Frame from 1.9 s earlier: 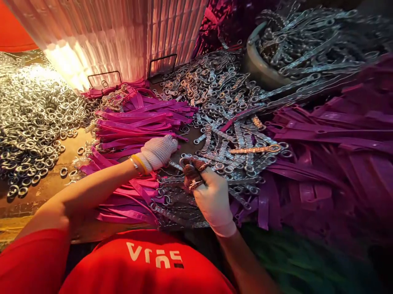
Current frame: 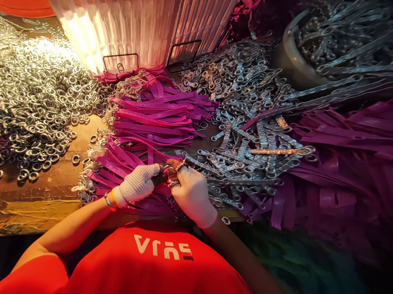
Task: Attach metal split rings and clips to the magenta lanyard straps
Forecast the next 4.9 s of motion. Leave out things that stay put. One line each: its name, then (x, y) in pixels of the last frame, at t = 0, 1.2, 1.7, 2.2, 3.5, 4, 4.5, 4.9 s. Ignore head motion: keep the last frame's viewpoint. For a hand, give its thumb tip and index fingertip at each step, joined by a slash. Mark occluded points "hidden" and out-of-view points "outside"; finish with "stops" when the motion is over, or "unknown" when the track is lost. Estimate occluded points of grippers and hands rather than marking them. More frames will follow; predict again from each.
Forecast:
magenta strap: hidden hidden hidden hidden (149, 143) (141, 152) (145, 159) hidden
silver looped strip: hidden (196, 160) (195, 162) (178, 199) (193, 160) (178, 189) (171, 194) (197, 179)
left hand: (165, 175)/(166, 179) (163, 154)/(177, 165) (162, 186)/(169, 165) (166, 193)/(170, 158) (168, 158)/(171, 159) (167, 180)/(169, 182) (171, 185)/(163, 193) (168, 173)/(171, 168)
right hand: (179, 178)/(170, 174) (216, 157)/(212, 158) (217, 161)/(213, 164) (184, 187)/(173, 183) (197, 180)/(185, 177) (181, 183)/(176, 183) (178, 191)/(177, 188) (214, 165)/(210, 162)

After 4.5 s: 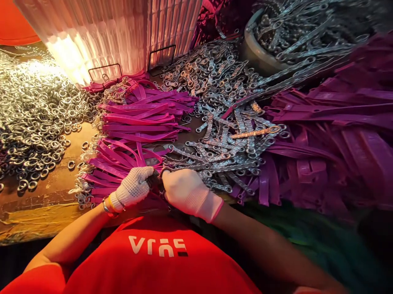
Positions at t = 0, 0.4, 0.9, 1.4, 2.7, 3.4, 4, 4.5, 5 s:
handful of metal rings: hidden hidden (142, 191) (146, 197) hidden hidden hidden (142, 177) (144, 181)
magenta strap: hidden hidden hidden hidden (139, 141) (129, 150) (131, 154) hidden hidden
silver looped strip: (161, 186) (183, 170) (183, 171) (183, 171) hidden hidden hidden hidden hidden
silver looped strip: hidden hidden (213, 143) (189, 148) (186, 150) (164, 185) (160, 189) hidden hidden
silver looped strip: hidden hidden hidden hidden hidden hidden hidden (181, 146) (164, 177)
left hand: (159, 178)/(153, 186) (153, 166)/(157, 162) (156, 174)/(158, 176) (159, 179)/(160, 187) (178, 138)/(180, 138) (158, 179)/(157, 182) (153, 182)/(155, 188) (142, 146)/(158, 159) (154, 160)/(159, 150)
right hand: (167, 183)/(167, 181) (197, 155)/(195, 154) (223, 141)/(219, 141) (207, 159)/(193, 150) (199, 167)/(190, 165) (170, 180)/(165, 179) (167, 184)/(167, 182) (188, 146)/(185, 146) (172, 172)/(163, 163)

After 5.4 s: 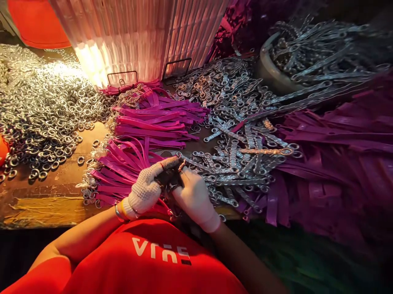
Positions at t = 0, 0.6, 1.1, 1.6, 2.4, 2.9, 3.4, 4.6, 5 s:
handful of metal rings: hidden hidden hidden hidden hidden hidden (158, 173) (157, 202) (159, 204)
magenta strap: hidden hidden (145, 141) (140, 145) (140, 153) (149, 151) (150, 149) hidden hidden
silver looped strip: (172, 186) (190, 169) (190, 160) (179, 177) (169, 180) (195, 171) (196, 168) hidden hidden
left hand: (172, 173)/(178, 161) (182, 157)/(187, 157) (176, 146)/(178, 146) (170, 160)/(163, 169) (166, 176)/(165, 182) (165, 159)/(169, 156) (161, 158)/(168, 157) (177, 185)/(175, 186) (178, 187)/(181, 185)
right hand: (175, 181)/(171, 180) (193, 175)/(189, 177) (196, 168)/(189, 166) (182, 178)/(176, 177) (180, 181)/(176, 178) (197, 164)/(196, 164) unknown

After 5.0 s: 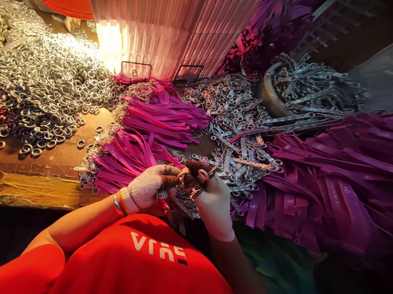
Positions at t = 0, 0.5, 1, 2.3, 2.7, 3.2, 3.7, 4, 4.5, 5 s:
handful of metal rings: (163, 194) (158, 191) (153, 189) hidden hidden hidden hidden (161, 163) (156, 175) (162, 186)
magenta strap: hidden hidden hidden (161, 132) (161, 137) (157, 144) (167, 144) (169, 138) hidden hidden
silver looped strip: (187, 184) (210, 177) (174, 185) (211, 146) (193, 158) (180, 165) (197, 164) (201, 160) hidden hidden
silver looped strip: hidden hidden hidden hidden hidden hidden hidden hidden (196, 175) (181, 185)
left hand: (186, 179)/(185, 179) (166, 178)/(175, 167) (173, 178)/(167, 185) (191, 147)/(190, 146) (179, 148)/(171, 156) (172, 167)/(167, 173) (172, 167)/(175, 166) (172, 139)/(177, 155) (172, 158)/(173, 163) (181, 169)/(173, 176)
right hand: (185, 177)/(185, 166) (198, 165)/(196, 162) (177, 178)/(171, 165) (208, 159)/(201, 150) (186, 167)/(179, 166) (182, 177)/(176, 174) (189, 177)/(189, 175) (233, 153)/(231, 153) (198, 165)/(190, 152) (183, 176)/(180, 157)

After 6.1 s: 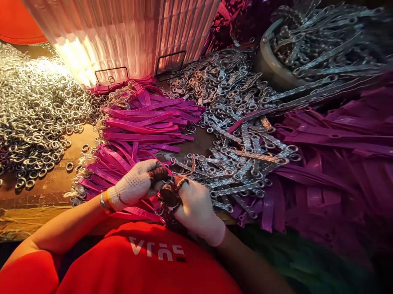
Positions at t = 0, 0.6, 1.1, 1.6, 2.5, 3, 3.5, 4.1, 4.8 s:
magenta strap: hidden (144, 148) (126, 153) (119, 155) (129, 154) (130, 154) (136, 165) hidden hidden
silver looped strip: (172, 186) (186, 166) (168, 190) (169, 188) (164, 189) (159, 192) (171, 195) hidden hidden
left hand: (170, 171)/(163, 181) (148, 144)/(151, 142) (155, 176)/(170, 164) (158, 171)/(154, 177) (155, 181)/(156, 186) (150, 185)/(149, 192) (118, 161)/(121, 159) (154, 142)/(177, 160) (152, 156)/(169, 167)
right hand: (171, 188)/(172, 190) (196, 174)/(188, 173) (170, 183)/(162, 185) (172, 181)/(161, 168) (174, 189)/(165, 184) (168, 190)/(165, 187) (182, 191)/(179, 188) (218, 126)/(217, 130) (161, 181)/(148, 168)

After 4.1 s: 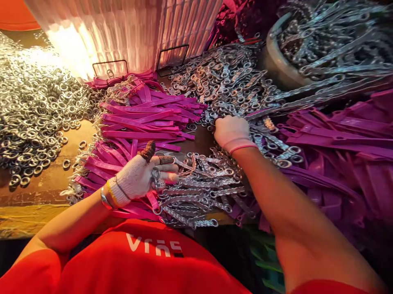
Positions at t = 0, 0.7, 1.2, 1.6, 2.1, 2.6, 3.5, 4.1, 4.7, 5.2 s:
handful of metal rings: (157, 180) hidden hidden hidden hidden hidden hidden (151, 168) hidden hidden
magenta strap: hidden hidden hidden hidden (138, 151) (137, 149) (131, 156) (142, 158) hidden hidden
silver looped strip: hidden (157, 193) (157, 202) (167, 202) (185, 163) (174, 178) (163, 178) (185, 169) hidden hidden
silver looped strip: hidden hidden hidden hidden hidden hidden hidden hidden (164, 191) (156, 195)
left hand: (153, 140)/(176, 159) (151, 156)/(168, 167) (160, 187)/(158, 192) (165, 193)/(158, 195) (174, 154)/(181, 152) (167, 159)/(159, 169) (153, 177)/(155, 182) (146, 156)/(150, 150) (156, 178)/(156, 165) (152, 187)/(151, 188)
right hand: (218, 124)/(217, 129) (159, 181)/(147, 168) (172, 194)/(151, 178) (174, 199)/(175, 203) (198, 175)/(188, 173) (181, 178)/(170, 177) (164, 182)/(163, 179) (228, 148)/(226, 149) (163, 187)/(154, 169) (160, 187)/(153, 171)

